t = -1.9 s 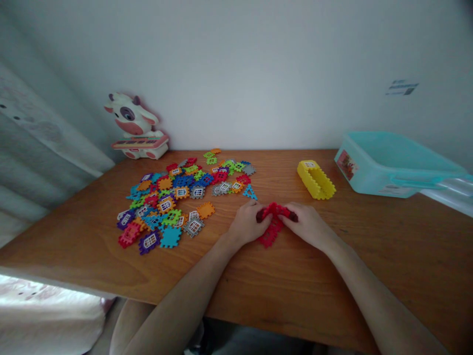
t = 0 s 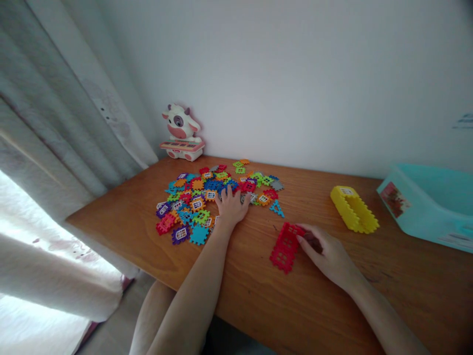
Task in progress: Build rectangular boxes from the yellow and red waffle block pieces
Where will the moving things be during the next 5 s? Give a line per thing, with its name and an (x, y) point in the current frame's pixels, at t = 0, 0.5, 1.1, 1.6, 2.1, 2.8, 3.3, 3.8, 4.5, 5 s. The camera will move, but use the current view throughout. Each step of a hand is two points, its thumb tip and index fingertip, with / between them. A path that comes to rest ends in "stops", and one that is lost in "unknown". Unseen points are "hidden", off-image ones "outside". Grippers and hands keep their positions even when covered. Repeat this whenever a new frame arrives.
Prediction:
red waffle block box assembly: (286, 247) (285, 247) (285, 247) (285, 246) (285, 246) (285, 247) (287, 249) (287, 249) (294, 241) (296, 243)
red square waffle tile: hidden hidden hidden (246, 193) (248, 197) (245, 198) (271, 202) (304, 223) (322, 220) (313, 227)
left hand: (249, 195)/(241, 193) (247, 193)/(241, 188) (245, 195)/(239, 195) (244, 197)/(247, 190) (251, 200)/(247, 194) (250, 200)/(241, 187) (271, 193)/(274, 194) (307, 243)/(304, 211) (299, 251)/(292, 221) (297, 253)/(291, 231)
right hand: (300, 237)/(295, 227) (299, 238)/(294, 231) (298, 238)/(293, 232) (298, 238)/(292, 233) (298, 239)/(293, 235) (297, 238)/(292, 234) (304, 230)/(300, 220) (311, 226)/(308, 227) (320, 221)/(328, 214) (312, 229)/(312, 222)

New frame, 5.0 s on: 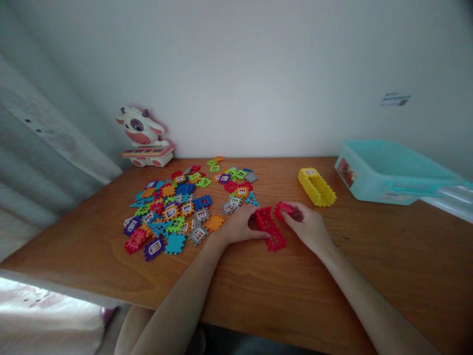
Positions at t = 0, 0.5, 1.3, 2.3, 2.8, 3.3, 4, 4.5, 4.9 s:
red waffle block box assembly: (270, 229) (273, 228) (273, 229) (274, 228) (274, 229) (279, 233) (278, 233) (278, 230) (278, 225)
red square waffle tile: (284, 210) (279, 214) (278, 216) (279, 216) (276, 217) hidden hidden hidden hidden
left hand: (271, 238)/(265, 218) (275, 241)/(266, 222) (276, 240)/(268, 221) (277, 241)/(268, 222) (275, 240)/(267, 220) (271, 244)/(274, 222) (273, 250)/(270, 227) (269, 248)/(268, 224) (271, 243)/(267, 220)
right hand: (283, 212)/(282, 206) (280, 216)/(276, 212) (281, 218)/(281, 225) (281, 218)/(283, 227) (278, 221)/(278, 227) (275, 223)/(273, 226) (273, 220)/(267, 219) (277, 247)/(276, 224) (275, 240)/(276, 224)

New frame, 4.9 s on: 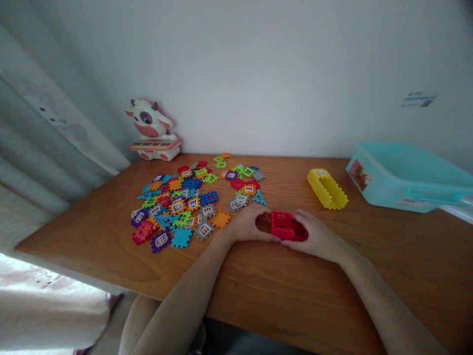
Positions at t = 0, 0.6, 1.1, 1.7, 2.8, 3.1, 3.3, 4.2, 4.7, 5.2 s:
red waffle block box assembly: (286, 226) (276, 197) (277, 197) (286, 221) stops
red square waffle tile: hidden hidden hidden hidden hidden hidden hidden hidden (239, 186) (250, 196)
left hand: (279, 243)/(275, 220) (270, 198)/(269, 200) (263, 191)/(263, 202) (280, 234)/(275, 211) (249, 183)/(237, 178) (258, 190)/(251, 188) (246, 193)/(243, 190) (244, 194)/(239, 193) (245, 188)/(241, 183) (253, 199)/(253, 197)
right hand: (283, 240)/(284, 224) (291, 213)/(290, 201) (297, 205)/(293, 201) (307, 206)/(302, 202) (300, 207)/(297, 205) stops

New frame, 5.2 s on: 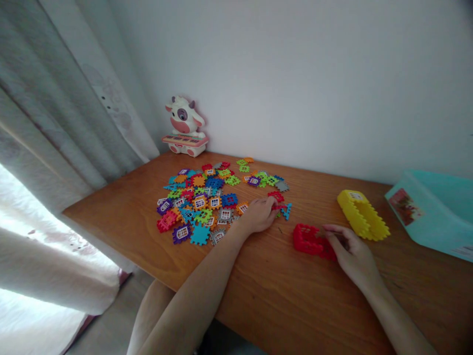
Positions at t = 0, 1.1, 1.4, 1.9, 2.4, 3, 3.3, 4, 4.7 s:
red square waffle tile: (276, 197) (288, 202) (321, 223) (341, 225) (333, 228) (326, 237) (326, 237) (337, 237) (328, 234)
red square waffle tile: (274, 206) (281, 202) (307, 219) (290, 203) (294, 214) stops
left hand: (277, 210)/(277, 208) (289, 204)/(288, 203) (318, 225)/(317, 224) (305, 206)/(294, 188) (314, 259)/(307, 219) (306, 253)/(304, 229) (306, 253)/(304, 229) (305, 256)/(304, 228) (303, 257)/(300, 229)
right hand: (327, 232)/(324, 228) (333, 228)/(329, 224) (330, 234)/(329, 220) (347, 222)/(345, 222) (334, 227)/(336, 225) (326, 239)/(326, 239) (327, 239)/(330, 240) (337, 238)/(327, 227) (318, 263)/(317, 244)

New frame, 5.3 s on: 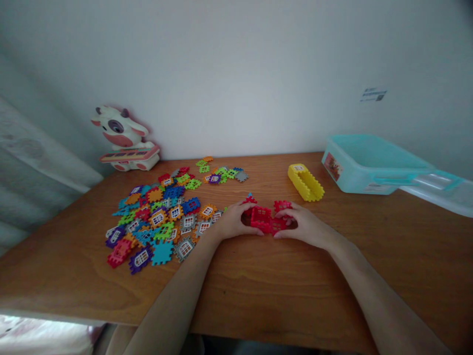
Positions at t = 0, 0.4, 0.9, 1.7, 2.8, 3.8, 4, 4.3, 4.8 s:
red waffle block box assembly: (268, 221) (268, 222) (269, 222) (269, 223) (265, 231) (261, 232) (260, 230) (263, 225) (265, 217)
red square waffle tile: (282, 207) (287, 205) (282, 210) (280, 213) (275, 219) (270, 221) (270, 218) (273, 212) (278, 214)
left hand: (264, 236)/(260, 209) (265, 236)/(260, 212) (265, 236)/(260, 213) (265, 235)/(260, 211) (264, 223)/(264, 218) (258, 224)/(257, 226) (259, 221)/(259, 223) (261, 217)/(265, 212) (263, 222)/(272, 207)
right hand: (274, 233)/(273, 219) (282, 208)/(285, 194) (278, 212)/(275, 210) (276, 219)/(272, 214) (268, 224)/(267, 224) (268, 232)/(274, 228) (269, 222)/(272, 224) (276, 213)/(270, 210) (286, 211)/(275, 207)

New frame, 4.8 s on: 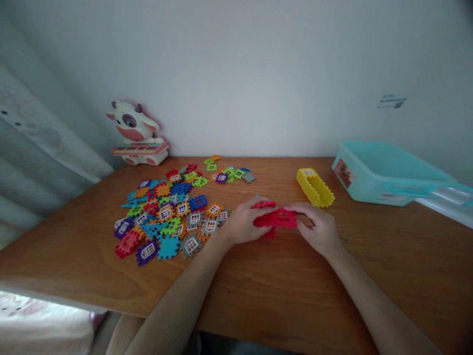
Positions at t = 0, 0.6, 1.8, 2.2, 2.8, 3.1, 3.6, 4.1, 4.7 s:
red waffle block box assembly: (273, 220) (272, 220) (271, 217) (268, 207) (274, 211) stops
red square waffle tile: (264, 205) (250, 194) (316, 207) (302, 205) (287, 216) (286, 217) (285, 217) stops
left hand: (271, 225)/(281, 211) (261, 197)/(252, 184) (270, 230)/(266, 200) (266, 216)/(259, 199) (268, 220)/(270, 204) (267, 219)/(273, 216) stops
right hand: (295, 215)/(285, 210) (279, 218)/(283, 216) (310, 195)/(311, 200) (297, 204)/(301, 194) (281, 220)/(280, 219) (281, 220)/(279, 216) (280, 220)/(277, 214) (283, 215)/(284, 212) (283, 216)/(278, 213)

